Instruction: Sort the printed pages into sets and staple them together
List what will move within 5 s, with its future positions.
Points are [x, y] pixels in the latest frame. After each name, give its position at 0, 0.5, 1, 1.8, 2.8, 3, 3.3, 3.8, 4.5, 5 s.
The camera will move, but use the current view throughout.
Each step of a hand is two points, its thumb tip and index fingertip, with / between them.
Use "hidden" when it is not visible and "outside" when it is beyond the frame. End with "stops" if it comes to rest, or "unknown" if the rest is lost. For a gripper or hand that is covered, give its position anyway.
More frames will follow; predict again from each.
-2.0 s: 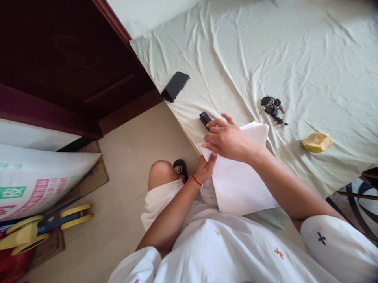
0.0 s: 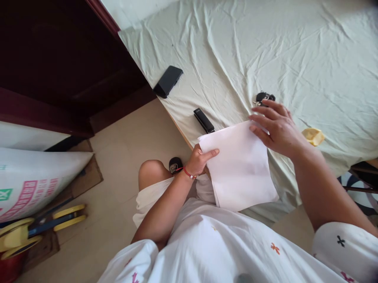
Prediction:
stack of white printed pages: [239, 165] [239, 167] [237, 161] [240, 161] [248, 154] [249, 153] [249, 151] [249, 150] [247, 152] [242, 164]
left hand: [220, 150]/[220, 142] [224, 156]/[222, 145] [217, 153]/[215, 143] [205, 129]/[211, 132] [203, 133]/[203, 130] [205, 131]/[203, 129] [204, 133]/[203, 130] [212, 129]/[212, 121] [199, 133]/[212, 122] [191, 150]/[200, 146]
right hand: [253, 127]/[248, 116] [251, 129]/[248, 133] [255, 152]/[252, 154] [256, 144]/[254, 150] unknown

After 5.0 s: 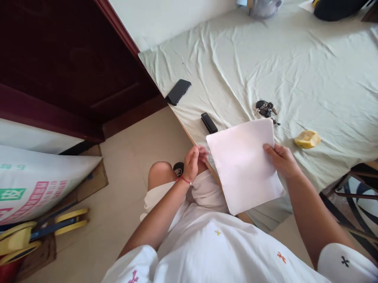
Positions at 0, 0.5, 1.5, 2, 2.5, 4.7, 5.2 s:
stack of white printed pages: [245, 164] [230, 164] [234, 164] [230, 171] [234, 165] [246, 172] [243, 173]
left hand: [198, 149]/[205, 147] [213, 182]/[208, 191] [218, 184]/[215, 190] [211, 180]/[215, 178] [209, 178]/[211, 175] [208, 174]/[202, 169] [212, 175]/[211, 174]

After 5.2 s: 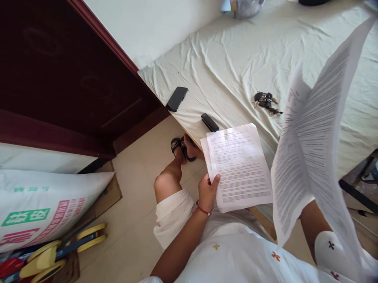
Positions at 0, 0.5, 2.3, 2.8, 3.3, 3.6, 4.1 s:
stack of white printed pages: [251, 167] [248, 163] [248, 172] [244, 166] [242, 165] [244, 164] [251, 160]

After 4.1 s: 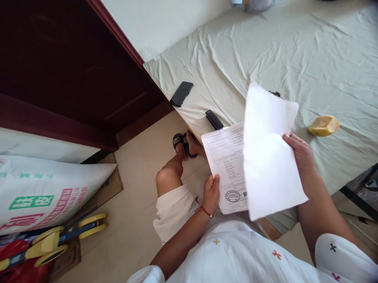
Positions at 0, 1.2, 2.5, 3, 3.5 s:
stack of white printed pages: [255, 160] [245, 167] [241, 172] [243, 161] [244, 148]
left hand: [220, 173]/[223, 172] [214, 173]/[221, 174] [220, 176]/[223, 180] unknown

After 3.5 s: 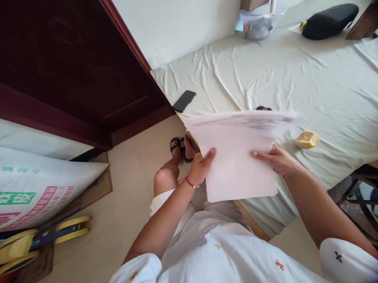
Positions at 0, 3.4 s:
left hand: [209, 148]/[213, 148] [222, 155]/[220, 156]

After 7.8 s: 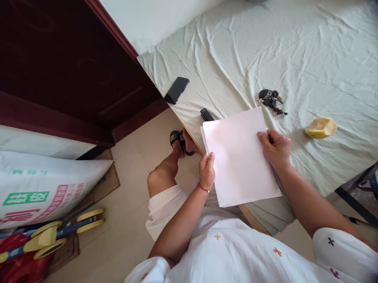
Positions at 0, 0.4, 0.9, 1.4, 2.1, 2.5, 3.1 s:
stack of white printed pages: [240, 157] [239, 158] [247, 117] [253, 137] [241, 189] [246, 183] [248, 171]
left hand: [213, 152]/[216, 159] [214, 153]/[219, 149] [205, 140]/[213, 136] [228, 137]/[226, 122] [209, 144]/[215, 139] [215, 138]/[216, 138] [216, 133]/[217, 132]
right hand: [259, 134]/[264, 143] [252, 137]/[258, 123] [266, 134]/[266, 128] [278, 126]/[266, 122] [255, 166]/[251, 170] unknown

